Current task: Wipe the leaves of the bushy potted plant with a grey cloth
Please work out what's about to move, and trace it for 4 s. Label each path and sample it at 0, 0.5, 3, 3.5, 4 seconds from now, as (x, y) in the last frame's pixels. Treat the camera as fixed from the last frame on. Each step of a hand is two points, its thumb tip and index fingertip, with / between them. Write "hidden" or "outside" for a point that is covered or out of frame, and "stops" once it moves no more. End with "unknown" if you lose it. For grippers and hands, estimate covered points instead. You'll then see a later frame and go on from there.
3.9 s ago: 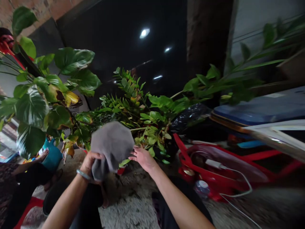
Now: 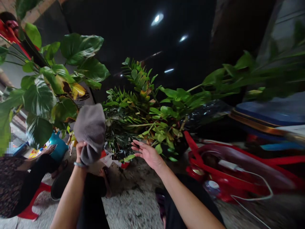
grey cloth: (91, 132) (114, 145) (119, 136) (107, 136) (96, 135)
left hand: (89, 142)/(88, 141) (104, 155)/(104, 146) (119, 146)/(117, 140) unknown

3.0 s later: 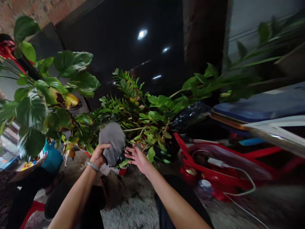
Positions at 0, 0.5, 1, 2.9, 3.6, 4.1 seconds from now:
grey cloth: (112, 142) (101, 143) (91, 143) (124, 160) (113, 136) (112, 140)
right hand: (133, 145)/(126, 149) (132, 147)/(126, 149) (131, 147)/(127, 149) (138, 147)/(133, 146) (134, 145)/(128, 146) (134, 146)/(129, 148)

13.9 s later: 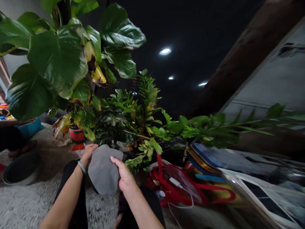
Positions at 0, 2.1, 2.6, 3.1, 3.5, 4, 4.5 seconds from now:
grey cloth: (105, 169) (108, 166) (114, 163) (118, 153) (120, 146) (120, 141) (118, 136)
right hand: (112, 155)/(111, 157) (109, 158)/(107, 153) (120, 149)/(120, 149) unknown

